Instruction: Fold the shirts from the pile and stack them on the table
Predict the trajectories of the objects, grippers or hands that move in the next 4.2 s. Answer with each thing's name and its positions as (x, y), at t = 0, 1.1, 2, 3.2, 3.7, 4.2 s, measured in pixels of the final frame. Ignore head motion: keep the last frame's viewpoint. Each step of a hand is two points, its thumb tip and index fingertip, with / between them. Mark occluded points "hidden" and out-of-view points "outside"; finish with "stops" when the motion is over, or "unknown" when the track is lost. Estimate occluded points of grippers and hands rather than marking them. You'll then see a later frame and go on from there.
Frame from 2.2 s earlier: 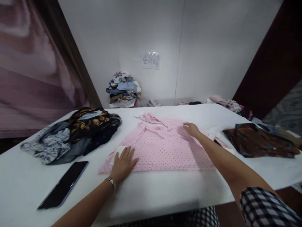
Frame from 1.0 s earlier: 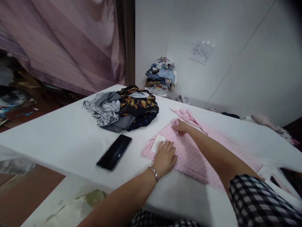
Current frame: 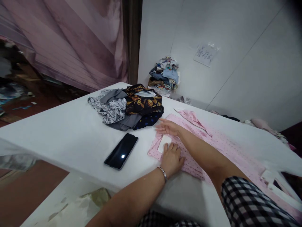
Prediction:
pink polka-dot shirt: (210, 153) (203, 152) (204, 154) (198, 146) (217, 159) (213, 157)
left hand: (184, 158)/(182, 152) (177, 153)/(175, 145) (181, 145)/(178, 138) unknown
right hand: (160, 122)/(158, 119) (191, 117)/(193, 116) (229, 142)/(223, 138) (242, 140)/(235, 139) (249, 156)/(241, 154) (244, 154)/(237, 152)

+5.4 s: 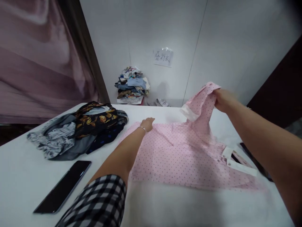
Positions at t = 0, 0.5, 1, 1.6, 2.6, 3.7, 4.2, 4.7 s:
pink polka-dot shirt: (184, 154) (183, 156) (182, 163) (185, 167) (171, 162) (171, 160) (170, 161) (174, 162)
left hand: (150, 126)/(154, 120) (143, 125)/(144, 126) (134, 152)/(135, 156) (131, 159)/(135, 160) (201, 182)/(194, 188) unknown

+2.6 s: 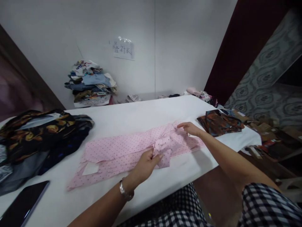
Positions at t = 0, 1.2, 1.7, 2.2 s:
pink polka-dot shirt: (142, 149) (146, 148) (147, 150) (149, 149)
right hand: (183, 131)/(177, 129) (178, 124)/(180, 124) (180, 124)/(180, 124) (156, 140)/(156, 132)

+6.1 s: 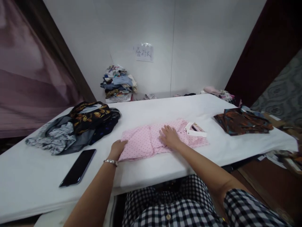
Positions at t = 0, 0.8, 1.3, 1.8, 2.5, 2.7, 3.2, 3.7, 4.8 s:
pink polka-dot shirt: (160, 139) (174, 136) (174, 134) (174, 135) (175, 137) (176, 138) (172, 134) (162, 112) (161, 146)
right hand: (159, 136)/(160, 129) (172, 122)/(163, 122) (175, 134)/(174, 124) (175, 135)/(176, 126) (190, 149)/(190, 148) (187, 145)/(186, 147) (177, 136)/(179, 140) (180, 120)/(177, 119) (176, 143)/(176, 134)

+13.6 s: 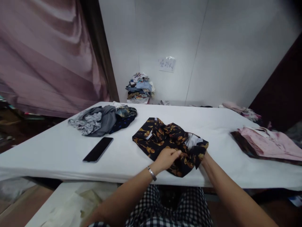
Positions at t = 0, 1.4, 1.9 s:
black shirt with gold floral print: (170, 144) (178, 116) (177, 129)
left hand: (178, 150)/(177, 157) (155, 71)/(155, 77) (183, 102)/(183, 98)
right hand: (192, 141)/(190, 145) (215, 126)/(215, 125) (222, 126)/(225, 122)

